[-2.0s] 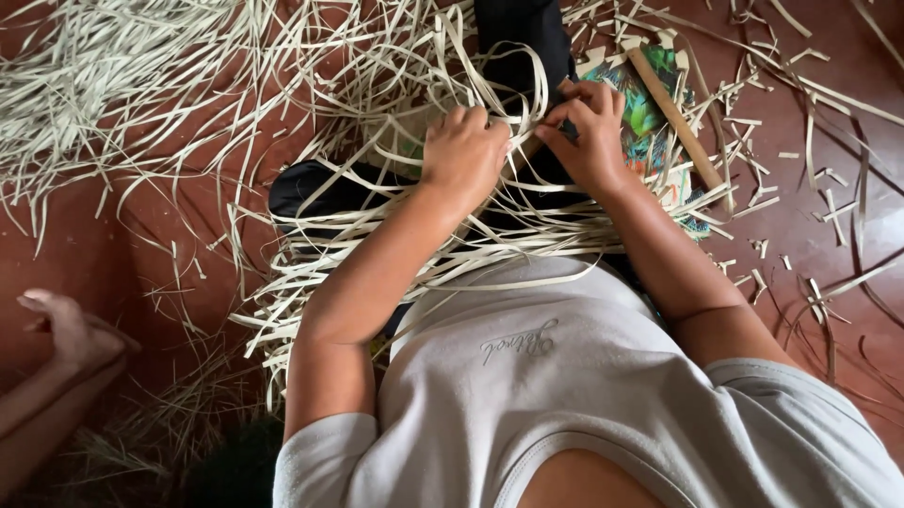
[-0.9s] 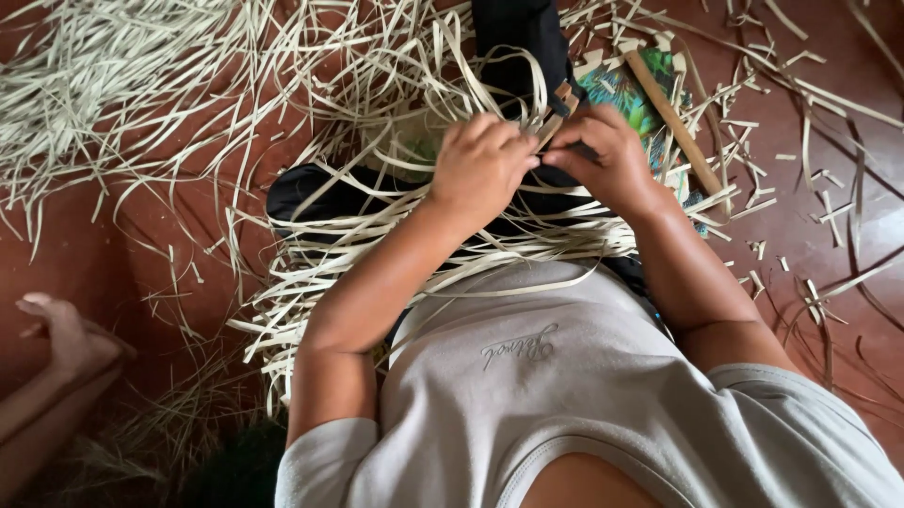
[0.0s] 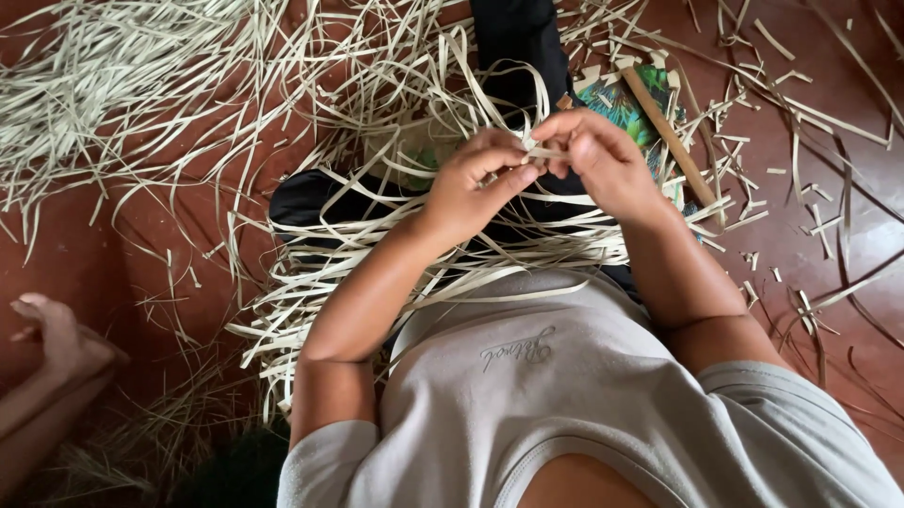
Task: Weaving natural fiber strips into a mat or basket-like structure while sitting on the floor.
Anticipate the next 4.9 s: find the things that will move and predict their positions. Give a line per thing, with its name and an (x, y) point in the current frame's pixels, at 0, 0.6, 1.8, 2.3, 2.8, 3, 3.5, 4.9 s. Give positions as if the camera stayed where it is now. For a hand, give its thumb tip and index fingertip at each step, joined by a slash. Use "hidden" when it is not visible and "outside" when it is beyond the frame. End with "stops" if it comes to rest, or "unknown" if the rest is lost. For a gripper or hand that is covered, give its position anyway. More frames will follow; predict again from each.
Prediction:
knotted pale fiber strip: (538, 151) (536, 151) (516, 189) (519, 206) (525, 182) (540, 168) (554, 156) (490, 152)
left hand: (533, 170)/(534, 164) (522, 169)/(529, 170) (516, 194)/(507, 201) (515, 209)/(508, 206) (518, 193)/(514, 183) (517, 181)/(517, 170) (502, 181)/(505, 181) (463, 158)/(448, 162)
right hand: (576, 144)/(540, 137) (543, 148)/(544, 134) (525, 184)/(529, 155) (526, 213)/(519, 184) (541, 176)/(544, 158) (565, 150)/(581, 140) (601, 134)/(615, 120) (524, 148)/(537, 144)

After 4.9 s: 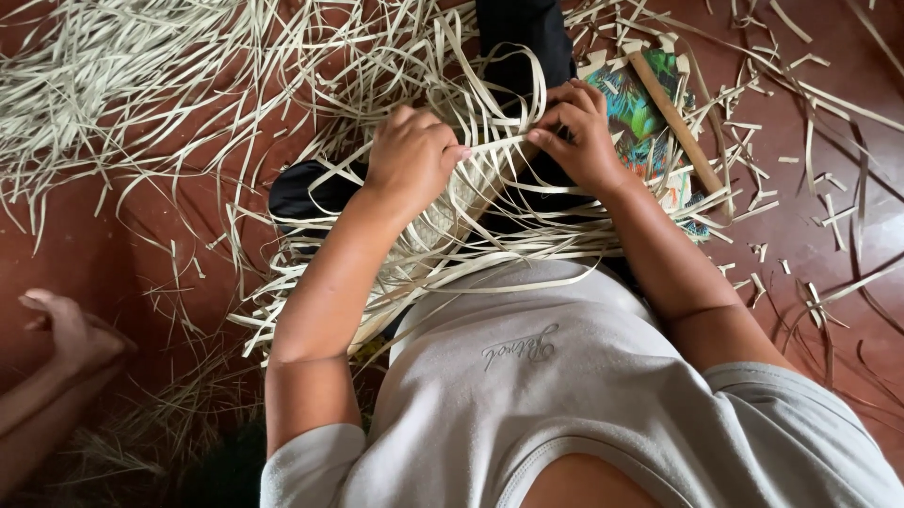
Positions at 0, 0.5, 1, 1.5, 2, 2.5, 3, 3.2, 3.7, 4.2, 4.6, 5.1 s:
knotted pale fiber strip: (493, 144) (492, 145) (492, 144) (473, 150) (475, 156) (490, 153) (500, 152) (510, 150) stops
left hand: (465, 151)/(449, 154) (456, 148)/(452, 161) (456, 152)/(452, 151) (470, 159)/(456, 159) (464, 158)/(462, 156) (469, 165)/(469, 166) (474, 160)/(474, 163) stops
right hand: (528, 139)/(541, 135) (527, 140)/(542, 137) (528, 137)/(545, 136) (488, 149)/(486, 138) (481, 178)/(483, 170) (476, 186)/(469, 184) (527, 156)/(515, 154) (496, 189)/(494, 180) (490, 189)/(492, 184) (484, 190)/(489, 186) (488, 189)/(491, 190) (496, 167)/(498, 170)

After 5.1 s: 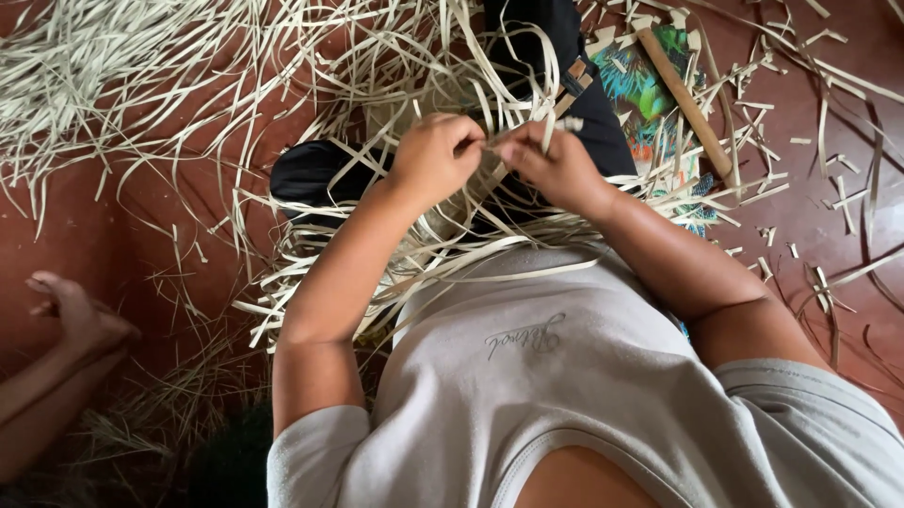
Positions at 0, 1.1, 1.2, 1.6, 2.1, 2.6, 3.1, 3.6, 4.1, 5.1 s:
right hand: (500, 151)/(503, 154) (504, 146)/(502, 139) (506, 148)/(504, 141) (503, 130)/(506, 127) (505, 135)/(502, 118) (491, 169)/(502, 156) (529, 161)/(535, 147) (507, 168)/(508, 179) (524, 115)/(521, 122) (516, 146)/(521, 129)

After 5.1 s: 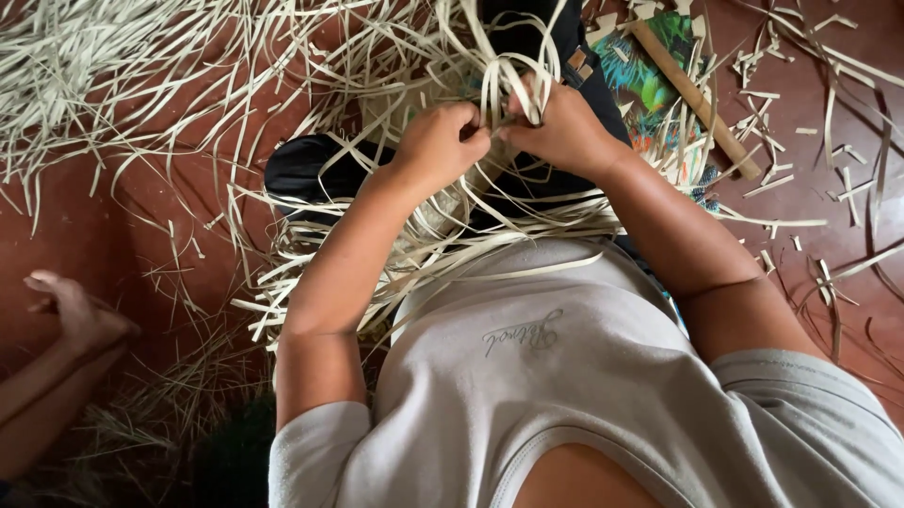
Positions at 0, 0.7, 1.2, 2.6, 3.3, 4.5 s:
left hand: (479, 137)/(475, 140) (487, 132)/(471, 141) (483, 125)/(484, 130) (485, 132)/(480, 132) (494, 129)/(485, 119) (496, 125)/(493, 122)
right hand: (512, 136)/(517, 117) (495, 156)/(499, 146) (529, 150)/(528, 135) (512, 115)/(503, 108) (510, 172)/(503, 160) (533, 129)/(530, 131)

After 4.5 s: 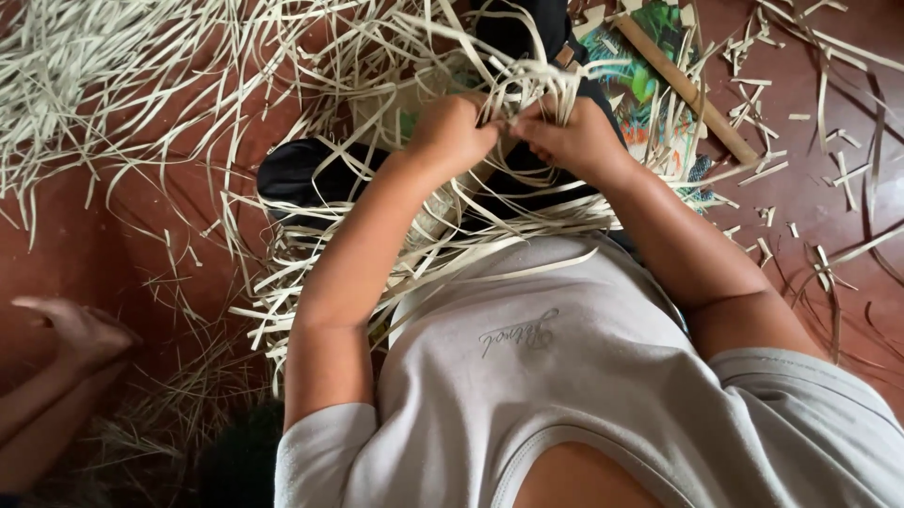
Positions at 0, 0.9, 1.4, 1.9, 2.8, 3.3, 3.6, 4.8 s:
left hand: (487, 125)/(485, 122) (486, 125)/(486, 119) (502, 125)/(499, 122) (491, 124)/(481, 126) (496, 115)/(481, 120) (501, 113)/(488, 104) (501, 120)/(481, 129) (519, 5)/outside
right hand: (524, 128)/(522, 131) (528, 135)/(524, 137) (549, 87)/(550, 73) (525, 101)/(524, 93) (527, 146)/(522, 140) (517, 148)/(520, 152) (537, 98)/(528, 105) (570, 209)/(574, 169)

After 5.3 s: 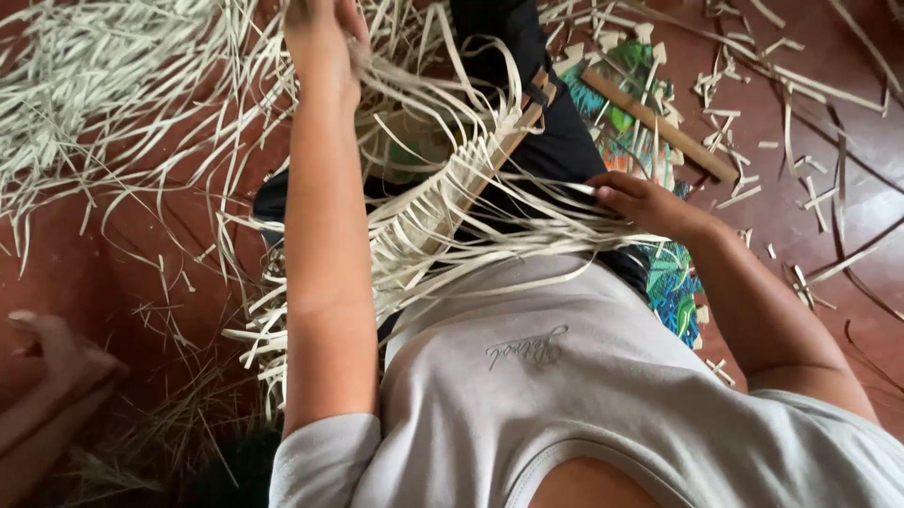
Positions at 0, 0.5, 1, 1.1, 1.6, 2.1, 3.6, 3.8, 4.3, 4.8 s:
partly woven fiber mat with wooden slat clamp: (428, 214) (412, 225) (414, 231) (413, 236) (411, 237) (410, 230) (408, 233) (406, 234) (410, 239) (396, 255)
pale fiber strip: hidden hidden hidden hidden hidden hidden hidden hidden (453, 110) outside
left hand: outside/(344, 3) (368, 79)/(356, 123) (465, 162)/(453, 168) (462, 162)/(452, 171) (494, 149)/(458, 134) (473, 140)/(453, 135) (465, 137)/(456, 126) (465, 135)/(452, 86) (480, 121)/(449, 92) (436, 109)/(427, 106)
right hand: (605, 191)/(588, 189) (589, 127)/(586, 116) (509, 122)/(495, 109) (508, 116)/(496, 101) (498, 122)/(495, 112) (482, 177)/(489, 167) (498, 139)/(498, 126) (500, 143)/(506, 129) (443, 189)/(442, 181) (148, 255)/(162, 254)

